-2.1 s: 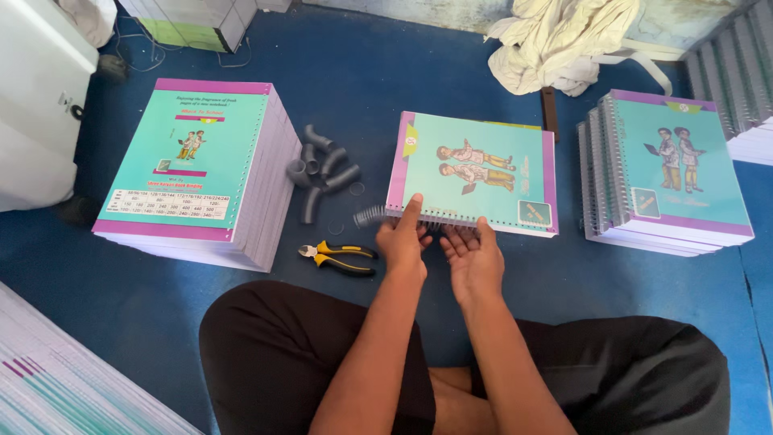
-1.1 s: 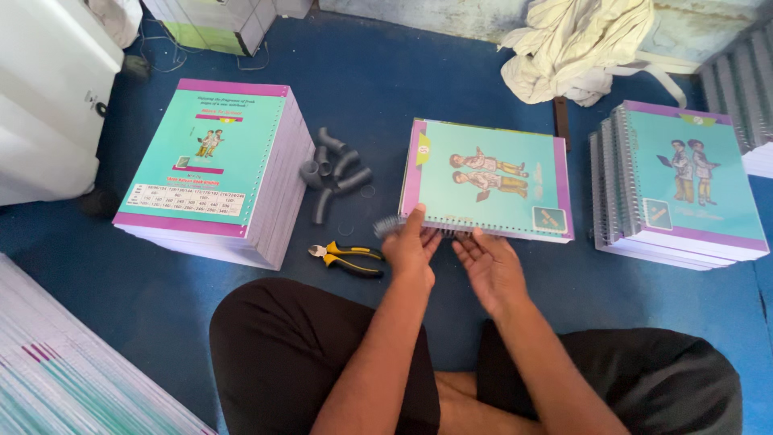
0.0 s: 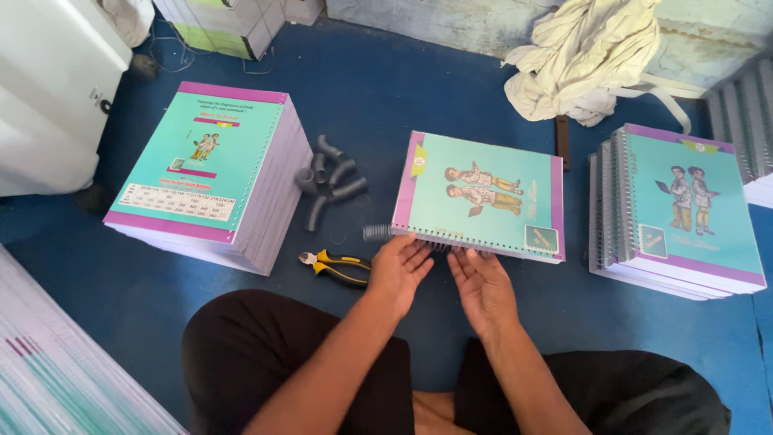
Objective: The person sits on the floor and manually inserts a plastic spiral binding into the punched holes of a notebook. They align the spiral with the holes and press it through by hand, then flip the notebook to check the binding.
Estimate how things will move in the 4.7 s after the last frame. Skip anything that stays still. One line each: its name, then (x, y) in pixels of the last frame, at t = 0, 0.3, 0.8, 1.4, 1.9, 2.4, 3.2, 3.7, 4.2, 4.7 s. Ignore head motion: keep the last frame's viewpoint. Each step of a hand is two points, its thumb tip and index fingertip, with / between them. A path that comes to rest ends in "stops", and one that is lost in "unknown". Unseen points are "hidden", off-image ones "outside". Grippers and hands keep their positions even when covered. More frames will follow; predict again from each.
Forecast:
left hand: (409, 235)/(417, 233) (408, 231)/(413, 228) (415, 221)/(410, 237) (426, 230)/(421, 233) (417, 222)/(422, 232) (415, 223)/(415, 233) (413, 222)/(407, 236) (442, 233)/(437, 230) (428, 227)/(423, 232) (413, 222)/(408, 231)
right hand: (471, 251)/(473, 237) (473, 243)/(468, 246) (467, 247)/(469, 235) (480, 237)/(466, 237) (470, 240)/(465, 243) (469, 246)/(469, 234) (465, 246)/(468, 234) (473, 234)/(464, 246) (485, 244)/(470, 242) (483, 244)/(471, 241)

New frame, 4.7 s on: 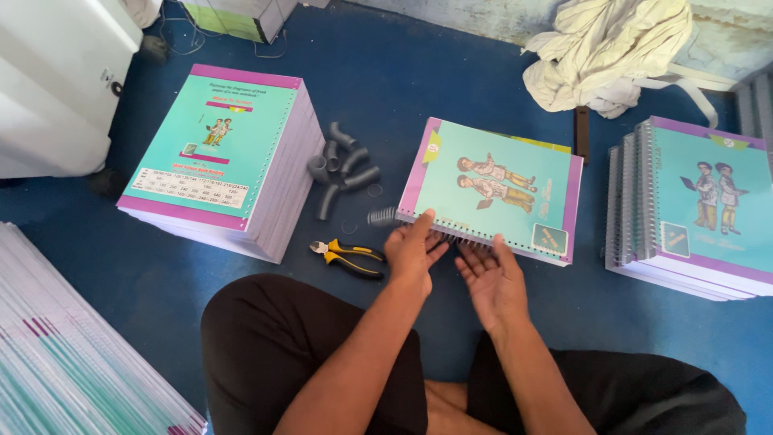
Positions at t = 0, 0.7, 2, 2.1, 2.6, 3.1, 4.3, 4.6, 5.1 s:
left hand: (429, 214)/(423, 224) (434, 219)/(431, 219) (408, 219)/(390, 217) (411, 219)/(388, 220) (414, 212)/(405, 213) (438, 227)/(420, 222) (428, 217)/(425, 227) (433, 226)/(435, 222) (437, 217)/(438, 223)
right hand: (501, 239)/(487, 235) (502, 233)/(485, 238) (475, 238)/(478, 231) (476, 238)/(476, 232) (473, 241)/(480, 230) (482, 226)/(472, 235) (478, 239)/(481, 232) (485, 227)/(475, 236) (520, 243)/(505, 237)

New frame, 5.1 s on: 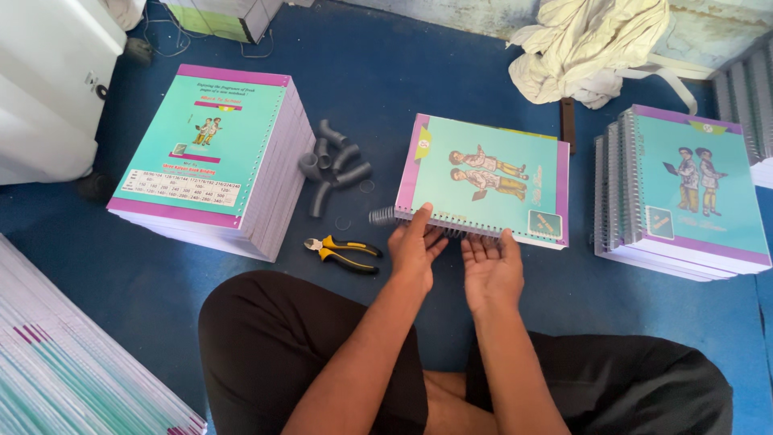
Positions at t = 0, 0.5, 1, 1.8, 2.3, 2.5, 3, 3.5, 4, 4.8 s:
left hand: (427, 210)/(428, 216) (423, 210)/(424, 212) (429, 206)/(428, 215) (428, 209)/(423, 214) (414, 205)/(413, 207) (410, 209)/(410, 210) (412, 194)/(413, 212) (410, 207)/(392, 214) (402, 206)/(384, 211) (396, 194)/(388, 211)
right hand: (509, 233)/(494, 228) (503, 227)/(486, 230) (510, 226)/(487, 227) (504, 223)/(477, 230) (477, 228)/(477, 222) stops

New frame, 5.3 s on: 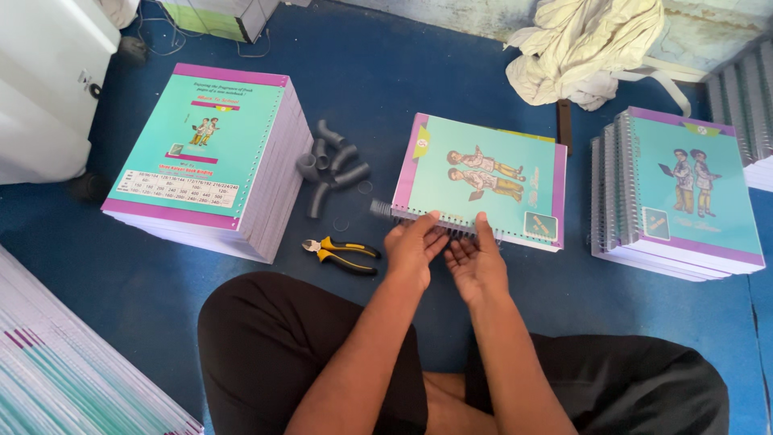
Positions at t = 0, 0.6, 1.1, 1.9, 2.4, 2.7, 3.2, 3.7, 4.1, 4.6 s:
left hand: (433, 215)/(429, 214) (422, 209)/(419, 205) (429, 198)/(423, 216) (420, 198)/(420, 217) (409, 207)/(411, 208) (414, 206)/(411, 216) (408, 200)/(411, 203) (418, 204)/(416, 216) (412, 198)/(415, 201) (416, 200)/(402, 212)
right hand: (482, 217)/(470, 229) (476, 219)/(469, 227) (467, 232)/(472, 220) (512, 229)/(489, 225) (512, 221)/(484, 235) (510, 225)/(486, 227) (512, 231)/(495, 227) (511, 225)/(481, 227) (480, 230)/(481, 225) (482, 225)/(476, 226)

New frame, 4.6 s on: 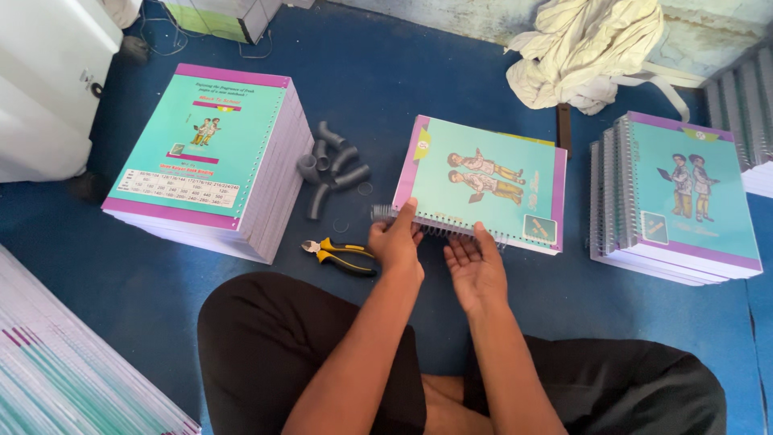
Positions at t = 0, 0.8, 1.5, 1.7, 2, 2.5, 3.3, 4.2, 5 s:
left hand: (413, 203)/(399, 214) (385, 210)/(386, 207) (376, 202)/(379, 206) (376, 202)/(377, 205) (379, 208)/(380, 210) (394, 210)/(393, 208) (402, 205)/(389, 203) (409, 195)/(404, 214) (420, 202)/(424, 206)
right hand: (479, 228)/(473, 230) (473, 234)/(479, 227) (505, 259)/(497, 248) (519, 258)/(510, 244) (526, 266)/(516, 254) (522, 267)/(516, 256) (520, 241)/(510, 234) (486, 236)/(490, 229) (488, 234)/(491, 224)

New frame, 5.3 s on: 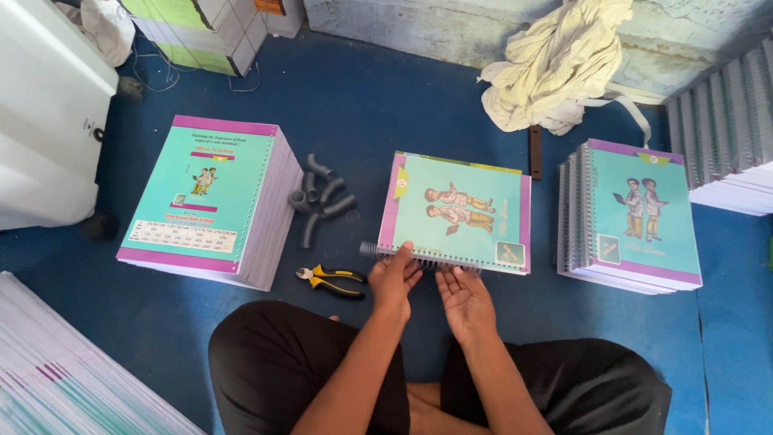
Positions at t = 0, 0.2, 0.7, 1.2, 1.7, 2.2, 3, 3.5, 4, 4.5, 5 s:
left hand: (408, 246)/(407, 254) (402, 245)/(405, 252) (395, 244)/(383, 252) (388, 247)/(390, 245) (399, 246)/(397, 256) (416, 259)/(411, 251) (391, 247)/(395, 246) (386, 238)/(398, 244) (405, 251)/(403, 253) (403, 244)/(400, 249) (396, 252)/(399, 248)
right hand: (457, 270)/(460, 259) (456, 270)/(460, 260) (458, 270)/(460, 261) (458, 269)/(461, 261) (458, 265)/(457, 258) (460, 254)/(453, 269) (468, 252)/(454, 262) (482, 264)/(467, 260) (491, 257)/(464, 265) (464, 263)/(462, 259) (465, 260)/(462, 255)

